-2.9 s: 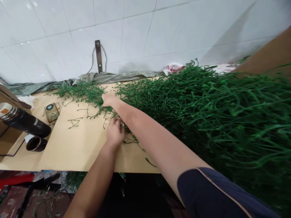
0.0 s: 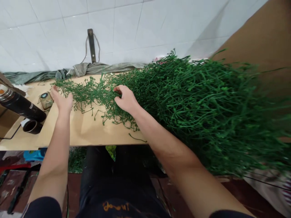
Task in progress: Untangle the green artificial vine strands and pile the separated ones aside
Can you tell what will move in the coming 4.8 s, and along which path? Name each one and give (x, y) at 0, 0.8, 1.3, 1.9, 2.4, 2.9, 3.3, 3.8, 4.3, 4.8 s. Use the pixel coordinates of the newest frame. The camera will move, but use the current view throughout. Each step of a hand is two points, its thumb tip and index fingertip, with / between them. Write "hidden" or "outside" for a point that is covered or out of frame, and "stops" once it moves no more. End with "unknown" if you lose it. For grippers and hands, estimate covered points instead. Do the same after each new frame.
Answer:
small tangle of green artificial vines: (84, 94) (92, 93) (88, 93) (80, 93) (77, 93) (79, 91) (84, 96) (89, 94) (81, 91) (74, 90)
right hand: (117, 98)/(112, 92) (114, 96)/(114, 96) (112, 93)/(121, 96) (119, 71)/(123, 78) (126, 83)/(125, 79) (135, 98)/(132, 95) (96, 82)/(93, 76) (103, 85)/(103, 78) (113, 84)/(109, 81) (129, 77)/(126, 80)

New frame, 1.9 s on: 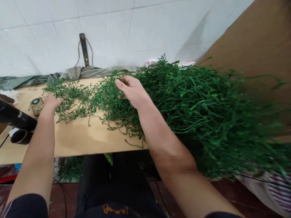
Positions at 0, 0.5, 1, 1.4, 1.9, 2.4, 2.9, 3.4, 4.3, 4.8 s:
small tangle of green artificial vines: (74, 99) (70, 99) (72, 97) (77, 103) (82, 101) (73, 98) (66, 98) stops
green artificial vine strand: hidden hidden hidden hidden hidden hidden hidden hidden (110, 82) (108, 100)
left hand: (65, 100)/(56, 94) (86, 99)/(85, 99) (66, 78)/(65, 73) (82, 85)/(85, 82) (83, 93)/(81, 88) (91, 96)/(88, 101) (99, 114)/(94, 125) (108, 78)/(108, 85) (111, 103)/(105, 113) unknown
right hand: (112, 79)/(116, 85) (119, 91)/(118, 86) (129, 104)/(126, 101) (88, 90)/(85, 84) (97, 92)/(96, 85) (106, 91)/(102, 88) (122, 82)/(120, 85) (118, 89)/(117, 91) (109, 78)/(107, 82) (104, 94)/(107, 103)

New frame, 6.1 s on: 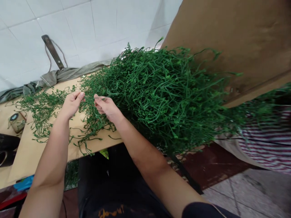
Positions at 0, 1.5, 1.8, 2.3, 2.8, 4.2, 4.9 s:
green artificial vine strand: (93, 98) (94, 105) (97, 101) (95, 103) (93, 103) (92, 120) (100, 104)
left hand: (86, 93)/(82, 101) (86, 94)/(86, 102) (87, 98)/(91, 98) (88, 94)/(87, 98) (86, 84)/(92, 93) (68, 84)/(72, 91) (96, 89)/(95, 98)
right hand: (90, 95)/(97, 106) (96, 102)/(96, 109) (101, 94)/(99, 103) (95, 97)/(98, 103) (94, 103)/(95, 112) (96, 113)/(96, 122) (100, 104)/(99, 115)

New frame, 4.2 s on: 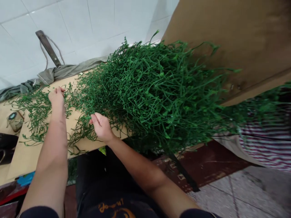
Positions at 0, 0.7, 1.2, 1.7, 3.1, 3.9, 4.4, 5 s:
green artificial vine strand: (87, 118) (95, 102) (97, 102) (101, 86) (86, 101) (79, 101) stops
left hand: (63, 82)/(68, 89) (91, 87)/(91, 96) (83, 92)/(80, 95) (97, 118)/(90, 122) (81, 98)/(81, 102) (77, 94)/(80, 98) (74, 87)/(79, 96) (71, 85)/(76, 93)
right hand: (91, 112)/(92, 120) (94, 102)/(94, 113) (100, 88)/(97, 102) (99, 81)/(95, 93) (80, 105)/(86, 110) (81, 108)/(85, 115) (83, 106)/(88, 113) (80, 106)/(85, 114)

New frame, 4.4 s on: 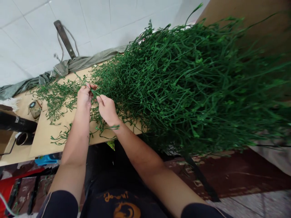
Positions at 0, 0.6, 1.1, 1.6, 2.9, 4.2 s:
green artificial vine strand: (93, 94) (92, 94) (93, 105) (102, 100) (100, 88) (115, 82)
right hand: (96, 97)/(100, 105) (93, 98)/(97, 105) (94, 101)/(99, 110) (100, 88)/(99, 101) (101, 88)/(99, 98) (115, 69)/(106, 80)

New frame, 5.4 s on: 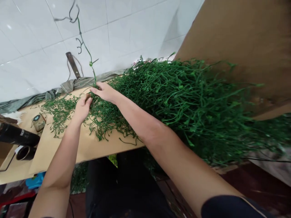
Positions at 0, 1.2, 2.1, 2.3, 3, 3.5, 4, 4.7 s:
green artificial vine strand: hidden (112, 78) (113, 73) (107, 76) (103, 87) (98, 104) (92, 105) (104, 84)
left hand: (92, 97)/(92, 98) (96, 87)/(98, 93) (87, 105)/(87, 113) (88, 98)/(92, 102) (102, 93)/(103, 100) (100, 104)/(100, 111) (84, 109)/(85, 118) (96, 96)/(92, 93)
right hand: (90, 89)/(92, 92) (108, 78)/(110, 85) (112, 75)/(111, 82) (104, 76)/(106, 87) (102, 82)/(107, 93) (105, 82)/(108, 91) (119, 79)/(118, 87) (106, 76)/(116, 83)

